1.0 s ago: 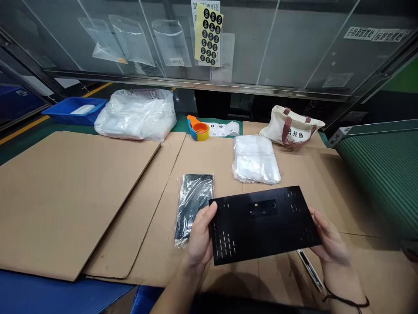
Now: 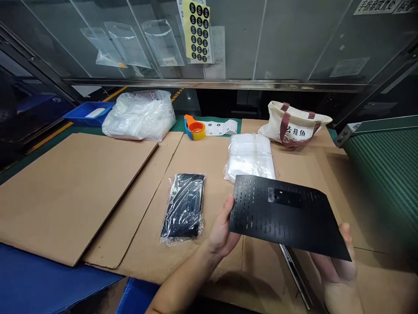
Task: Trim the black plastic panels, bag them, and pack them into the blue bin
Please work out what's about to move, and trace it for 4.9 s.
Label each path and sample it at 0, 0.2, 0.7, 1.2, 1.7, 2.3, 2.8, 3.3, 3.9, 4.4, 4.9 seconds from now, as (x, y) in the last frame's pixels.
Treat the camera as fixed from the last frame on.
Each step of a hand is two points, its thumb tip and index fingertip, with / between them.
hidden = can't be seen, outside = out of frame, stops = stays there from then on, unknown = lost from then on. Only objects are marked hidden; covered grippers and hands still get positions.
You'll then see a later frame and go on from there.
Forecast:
black perforated plastic panel: (285, 215) (281, 215) (273, 219) (275, 223) (267, 211) (268, 222) (295, 210) (329, 219) (297, 203) (270, 199) (291, 201)
left hand: (235, 194)/(251, 195) (230, 192)/(247, 196) (229, 195)/(233, 194) (227, 210)/(223, 188) (228, 216)/(214, 191) (228, 209)/(220, 183) (247, 174)/(250, 164) (247, 167)/(248, 170) (239, 170)/(238, 173) (247, 168)/(242, 171) (241, 164)/(238, 161)
right hand: (342, 224)/(319, 207) (342, 224)/(315, 209) (339, 234)/(308, 218) (303, 238)/(325, 218) (291, 232)/(331, 206) (297, 240)/(288, 229) (333, 233)/(320, 220) (365, 248)/(354, 232) (312, 229)/(306, 215) (280, 226)/(275, 217) (301, 228)/(297, 223)

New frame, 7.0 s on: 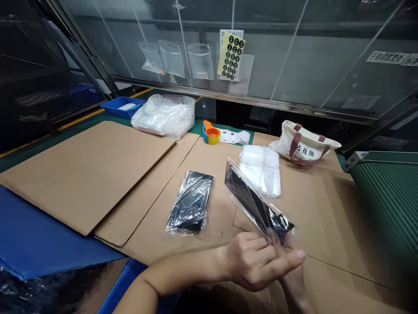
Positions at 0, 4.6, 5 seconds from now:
black perforated plastic panel: (256, 205) (187, 199) (187, 199)
black perforated plastic panel: hidden (255, 272) (228, 283)
clear plastic bag: (258, 207) (186, 202) (186, 202)
left hand: (279, 270)/(301, 252) (252, 228)/(254, 228) (238, 247)/(243, 251)

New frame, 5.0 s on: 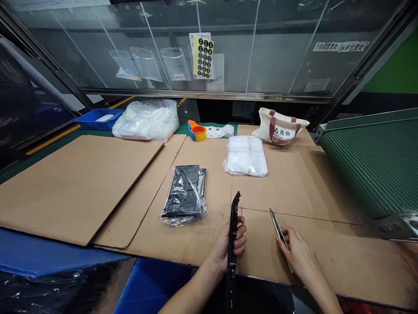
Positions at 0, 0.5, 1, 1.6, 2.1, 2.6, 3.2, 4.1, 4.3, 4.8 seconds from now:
black perforated plastic panel: (233, 249) (234, 230) (233, 218) (233, 217) (234, 215) (238, 202) (243, 189) (261, 193) stops
silver utility knife: (281, 237) (279, 206) (248, 182) (247, 182) (249, 179) (255, 195) (272, 223) (279, 220) stops
left hand: (236, 218)/(241, 221) (235, 204)/(241, 210) (233, 195)/(238, 204) (236, 198)/(239, 205) (233, 194)/(239, 205) unknown
right hand: (279, 234)/(280, 235) (279, 211)/(275, 219) (262, 192)/(247, 181) (269, 196)/(250, 183) (267, 192)/(250, 179) (271, 201)/(254, 191) (277, 219)/(270, 219) (298, 188)/(281, 189) stops

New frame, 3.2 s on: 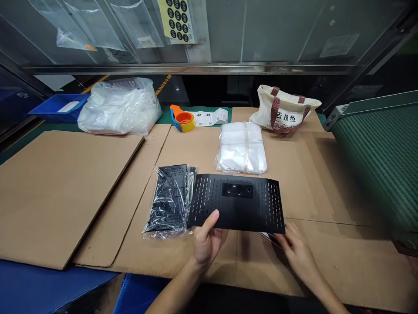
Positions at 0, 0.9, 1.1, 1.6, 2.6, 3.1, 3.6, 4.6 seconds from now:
black perforated plastic panel: (237, 203) (260, 210) (259, 207) (261, 207) (246, 205) (248, 203) (258, 206) (298, 192)
silver utility knife: (272, 240) (283, 254) stops
left hand: (216, 208)/(218, 195) (210, 202)/(219, 200) (211, 199)/(223, 199) (212, 198)/(216, 205) (211, 210)/(201, 187) (214, 210)/(203, 187) (214, 203)/(213, 180) (233, 163)/(233, 164)
right hand: (278, 231)/(269, 227) (306, 199)/(284, 197) (306, 198)/(285, 196) (308, 199)/(283, 196) (269, 221)/(299, 193) (268, 220)/(301, 193) (281, 224)/(274, 217) (309, 212)/(303, 202)

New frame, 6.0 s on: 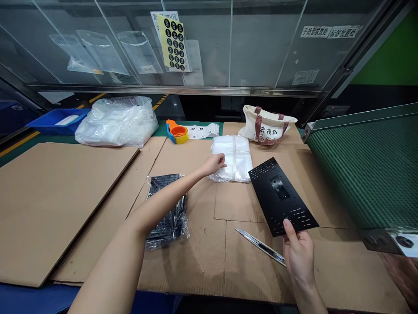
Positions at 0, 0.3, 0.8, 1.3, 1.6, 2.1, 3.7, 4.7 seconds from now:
black perforated plastic panel: (281, 197) (268, 192) (244, 190) (251, 194) (247, 197) (250, 193) (250, 185) (194, 202)
clear plastic bag: hidden (230, 160) (227, 159) (227, 157) (229, 158) (229, 161) (250, 188) (200, 206)
left hand: (224, 165)/(224, 166) (227, 165)/(227, 168) (226, 149)/(225, 154) (225, 156)/(220, 156) (229, 158)/(224, 168) (239, 172)/(236, 162) (245, 240)/(255, 222) (179, 201)/(183, 193)
right hand: (284, 220)/(282, 212) (271, 217)/(266, 217) (249, 212)/(249, 221) (259, 216)/(255, 214) (260, 216)/(257, 212) (251, 213)/(252, 206) (252, 213)/(250, 212) (246, 237)/(248, 236)

